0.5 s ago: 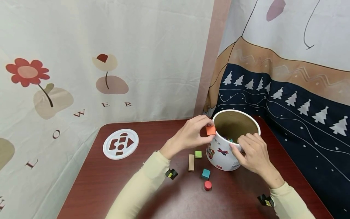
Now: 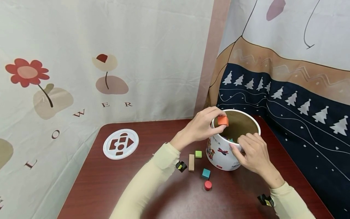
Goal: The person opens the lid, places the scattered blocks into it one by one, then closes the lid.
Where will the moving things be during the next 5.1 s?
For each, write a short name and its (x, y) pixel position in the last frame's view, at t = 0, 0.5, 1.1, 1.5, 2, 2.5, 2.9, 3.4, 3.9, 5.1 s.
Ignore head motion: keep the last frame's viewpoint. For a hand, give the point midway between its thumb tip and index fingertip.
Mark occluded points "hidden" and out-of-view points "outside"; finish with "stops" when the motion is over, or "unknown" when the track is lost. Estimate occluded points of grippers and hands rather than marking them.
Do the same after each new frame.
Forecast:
orange cube block: (223, 121) (234, 119) hidden hidden hidden hidden hidden hidden hidden hidden
left hand: (220, 122) (232, 120) (236, 120) (238, 121) (231, 122) (218, 128) (210, 136) (203, 150) (205, 168) (202, 179)

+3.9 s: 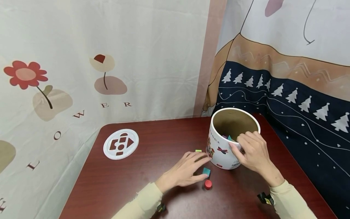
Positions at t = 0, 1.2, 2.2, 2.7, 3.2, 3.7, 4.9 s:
teal cube block: (207, 172) (204, 176) (201, 171) (201, 158) (204, 140) (212, 126) (233, 119)
left hand: (205, 167) (202, 178) (199, 174) (200, 161) (203, 143) (212, 128) (232, 120)

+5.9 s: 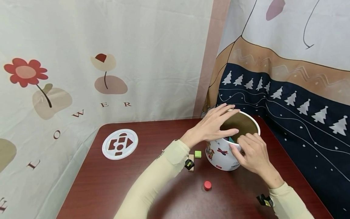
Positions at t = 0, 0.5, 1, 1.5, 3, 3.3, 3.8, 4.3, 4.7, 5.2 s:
green cube block: (198, 155) (198, 155) (198, 155) (198, 155) (198, 156) (198, 153) (197, 142) (198, 127) (205, 117) (222, 115)
left hand: (233, 121) (217, 115) (201, 120) (198, 136) (195, 157) (195, 155) (194, 144) (195, 128) (203, 118) (220, 116)

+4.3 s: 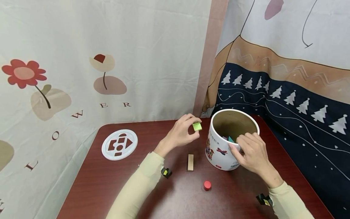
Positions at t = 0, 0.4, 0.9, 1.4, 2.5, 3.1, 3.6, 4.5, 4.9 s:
green cube block: (197, 127) (204, 117) (221, 115) (233, 119) hidden hidden hidden hidden hidden
left hand: (195, 128) (202, 118) (219, 116) (232, 120) (235, 121) (228, 122) (212, 127) (194, 155) (189, 161)

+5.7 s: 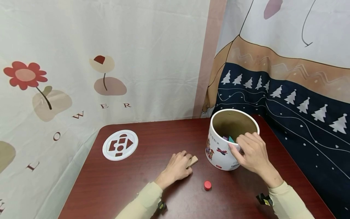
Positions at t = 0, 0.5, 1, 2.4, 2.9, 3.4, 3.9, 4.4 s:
long plain wooden block: (192, 161) (192, 163) (189, 149) (222, 115) (230, 119) hidden hidden hidden
left hand: (185, 164) (185, 164) (184, 151) (218, 115) (226, 120) (227, 121) (227, 122) (220, 127)

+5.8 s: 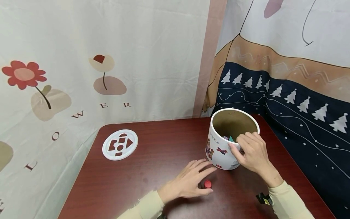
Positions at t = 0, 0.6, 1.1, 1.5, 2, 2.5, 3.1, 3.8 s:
red cylinder block: (208, 184) (208, 186) (207, 188) (206, 182) (205, 164) (207, 141) (221, 123) (231, 123)
left hand: (209, 180) (207, 190) (204, 191) (204, 186) (203, 166) (205, 142) (219, 124) (229, 124)

